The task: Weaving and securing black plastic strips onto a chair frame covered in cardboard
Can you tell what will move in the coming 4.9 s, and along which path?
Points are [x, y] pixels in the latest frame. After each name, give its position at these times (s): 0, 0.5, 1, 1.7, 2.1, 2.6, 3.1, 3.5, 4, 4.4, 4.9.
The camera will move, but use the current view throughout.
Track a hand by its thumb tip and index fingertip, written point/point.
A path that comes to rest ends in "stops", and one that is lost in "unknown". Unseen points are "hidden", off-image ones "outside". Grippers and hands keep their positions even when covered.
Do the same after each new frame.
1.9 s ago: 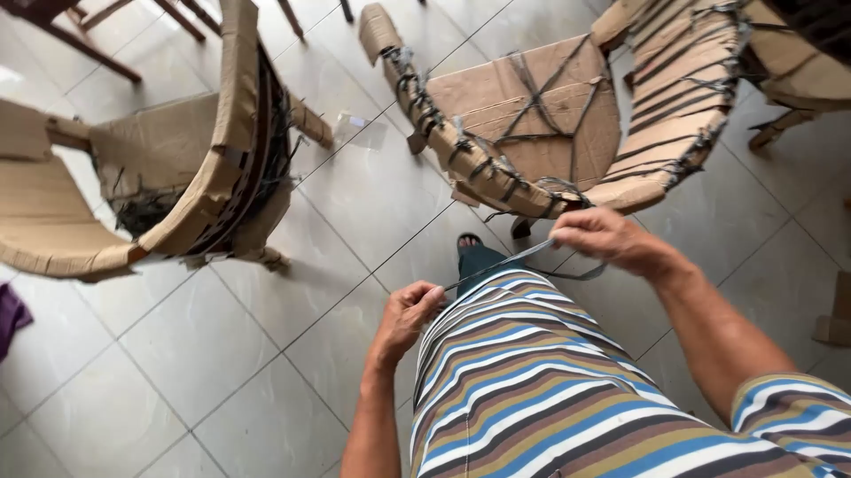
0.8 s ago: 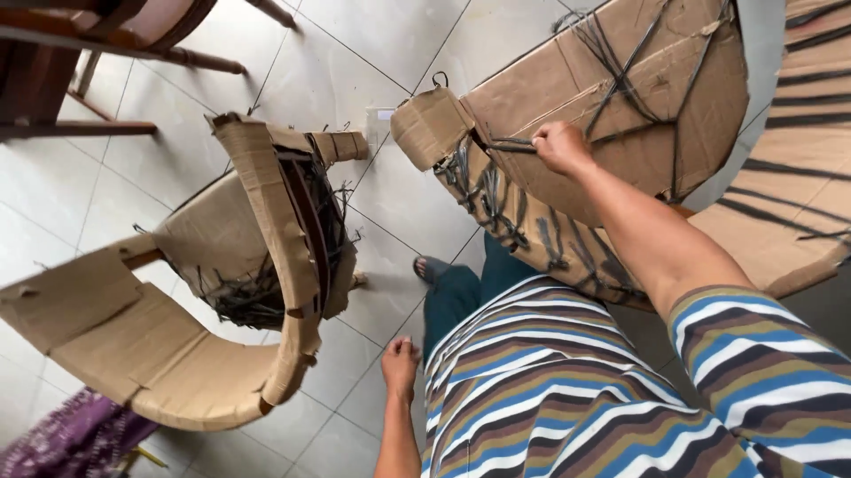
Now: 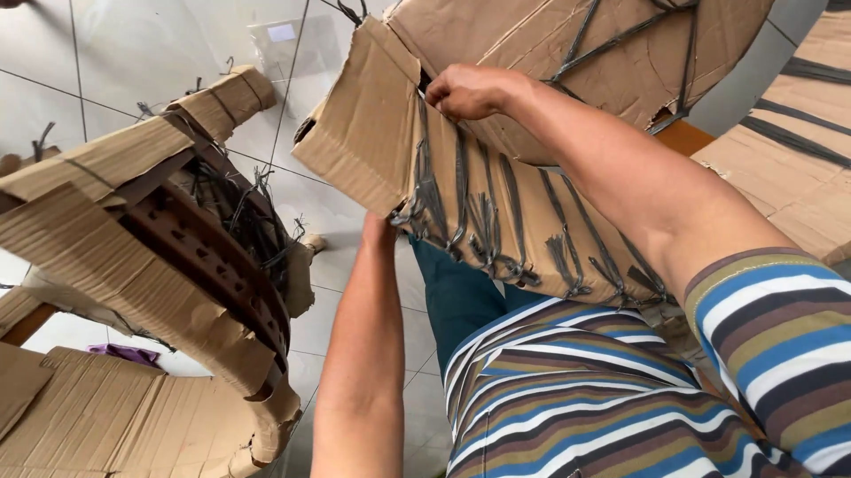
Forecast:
black plastic strip: [425, 90] [415, 100] [433, 103] [378, 289] [359, 401] outside [340, 444] [315, 273] [230, 202] [188, 190] [24, 334]
left hand: [417, 195]/[416, 187] [420, 190]/[421, 191] [350, 211]/[352, 220] [340, 350]/[357, 358] [368, 423]/[383, 418] outside outside [192, 351]/[199, 330] [201, 222]/[228, 211] [159, 202]/[193, 204] outside
right hand: [441, 107]/[436, 116] [430, 130]/[423, 131] [480, 126]/[479, 138] [509, 199]/[510, 202] [404, 403]/[352, 369] outside [299, 323]/[306, 329] [290, 188]/[298, 197] [277, 166]/[287, 176] [248, 162]/[261, 173] [154, 226]/[180, 235]

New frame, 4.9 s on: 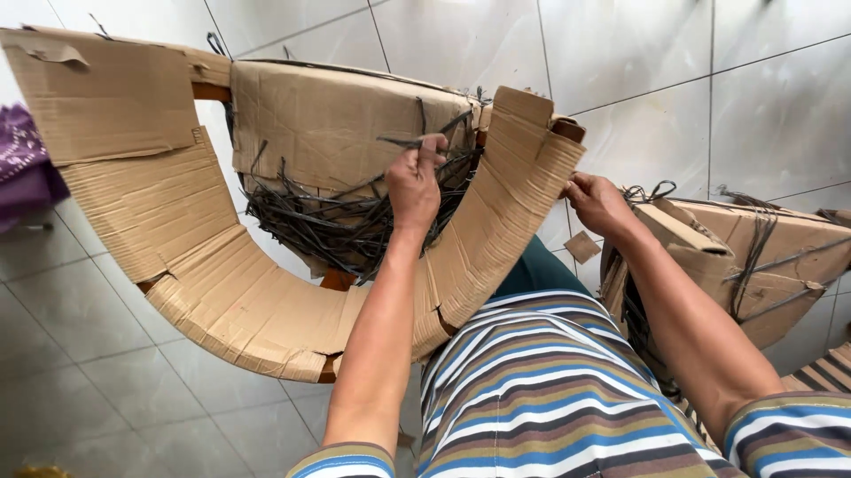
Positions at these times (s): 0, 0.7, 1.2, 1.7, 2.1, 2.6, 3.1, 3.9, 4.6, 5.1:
black plastic strip: [406, 142] [551, 191] [561, 194] [552, 183] [540, 184] [529, 183] [517, 196] [536, 191] [533, 189] [543, 193]
left hand: [426, 137]/[443, 138] [548, 189]/[552, 178] [557, 187]/[554, 202] [540, 174]/[539, 191] [524, 169]/[521, 187] [519, 164]/[513, 183] [515, 164]/[508, 160] [533, 199]/[525, 205] [517, 185]/[515, 178] [515, 205]/[499, 210]
right hand: [558, 180]/[552, 194] [555, 208]/[557, 208] [585, 178]/[575, 167] [573, 179]/[572, 187] [550, 190]/[549, 184] [533, 197]/[539, 183] [533, 202]/[527, 194] [548, 192]/[539, 194] [564, 191]/[564, 188] [589, 198]/[587, 201]

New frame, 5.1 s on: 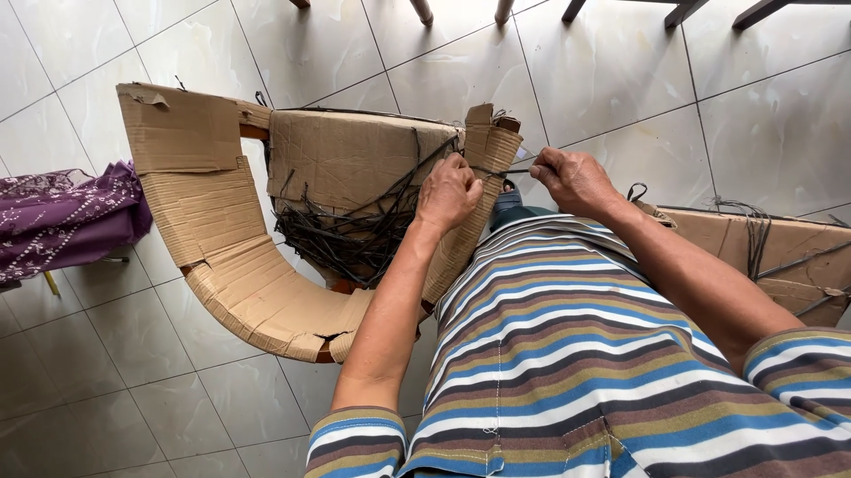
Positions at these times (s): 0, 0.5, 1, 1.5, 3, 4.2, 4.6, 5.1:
left hand: [480, 185]/[468, 191] [511, 180]/[513, 166] [500, 166]/[503, 165] [497, 157]/[497, 160] [485, 168]/[485, 154] [474, 185]/[474, 184] [431, 267]/[431, 274] [377, 319]/[379, 324]
right hand: [534, 168]/[536, 174] [510, 161]/[510, 166] [502, 156]/[491, 153] [510, 157]/[502, 157] [499, 164]/[495, 169] [524, 162]/[525, 165] [546, 171]/[551, 177] [515, 199]/[513, 206]

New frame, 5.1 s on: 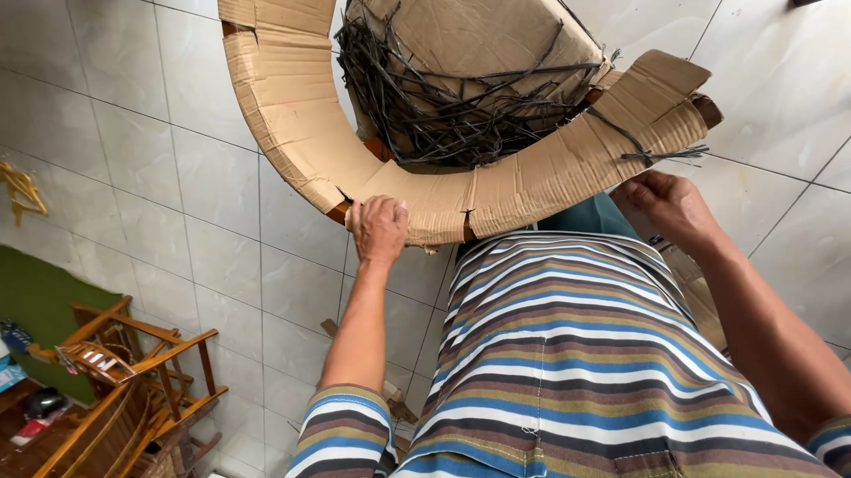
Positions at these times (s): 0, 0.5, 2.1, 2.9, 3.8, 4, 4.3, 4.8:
black plastic strip: hidden hidden [415, 101] [346, 199] [436, 152] [429, 158] [411, 158] [389, 146]
left hand: [402, 205]/[399, 209] [386, 196]/[383, 190] [287, 137]/[293, 157] [318, 206]/[326, 230] [364, 221]/[373, 227] [380, 216]/[389, 222] [379, 211]/[388, 217] [348, 178]/[360, 187]
right hand: [631, 186]/[619, 189] [485, 163]/[489, 158] unknown

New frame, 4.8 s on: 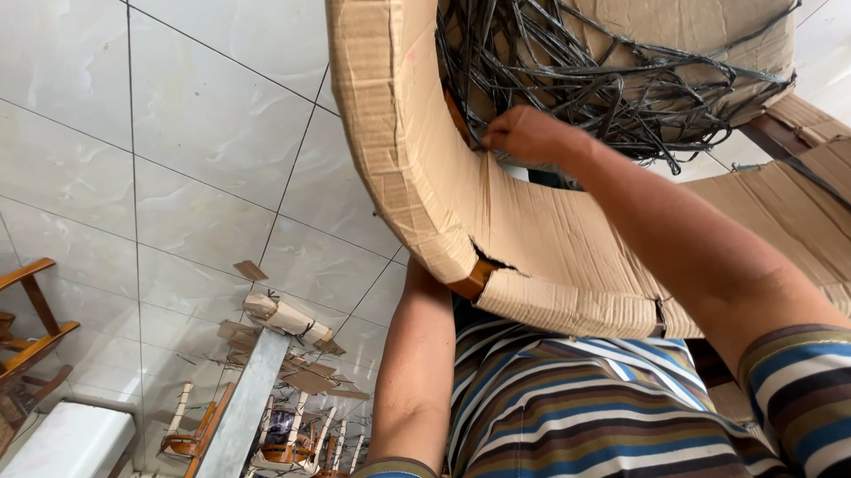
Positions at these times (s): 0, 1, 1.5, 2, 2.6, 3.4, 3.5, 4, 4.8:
black plastic strip: [479, 143] [436, 256] [514, 302] [483, 292] [486, 308] [502, 379] [504, 377] [529, 340] [518, 327]
left hand: [413, 190]/[425, 203] [301, 287]/[317, 278] [515, 320]/[509, 322] [473, 295]/[475, 292] [483, 338]/[482, 329] [545, 297]/[549, 285] [547, 315]/[549, 306] [498, 305]/[489, 317] [525, 306]/[495, 298]
right hand: [486, 145]/[486, 153] [583, 214]/[576, 220] [525, 311]/[528, 305] [531, 358]/[526, 330] [450, 332]/[448, 316] [505, 398]/[490, 394] [514, 402]/[505, 396] [548, 392]/[540, 382] [528, 363]/[531, 357]

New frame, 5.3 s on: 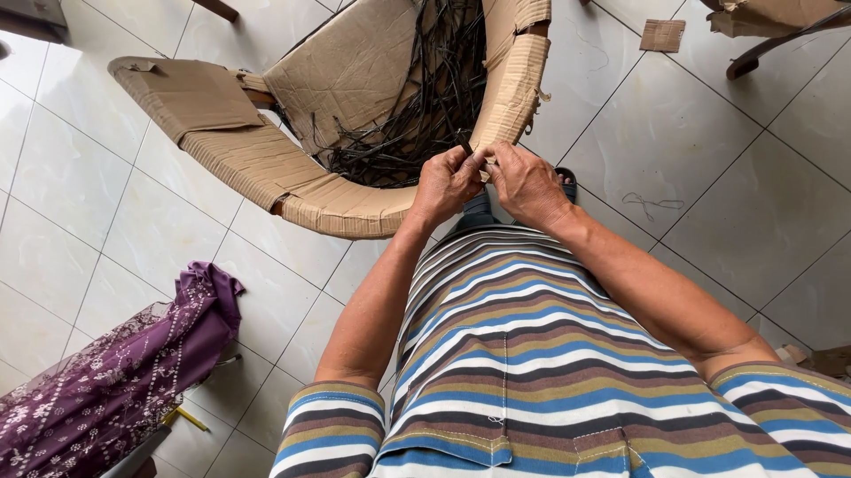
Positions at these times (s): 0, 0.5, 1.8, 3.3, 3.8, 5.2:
black plastic strip: [479, 159] [480, 165] [468, 177] [472, 181] [491, 179] [485, 178]
left hand: [483, 152]/[485, 170] [484, 161]/[480, 177] [455, 184]/[460, 168] [431, 173]/[438, 191] [476, 147]/[480, 156] [482, 167]/[481, 169]
right hand: [489, 166]/[485, 154] [491, 172]/[500, 173] [478, 179]/[470, 181] [513, 173]/[514, 182] [515, 168]/[516, 178] [495, 174]/[499, 180]

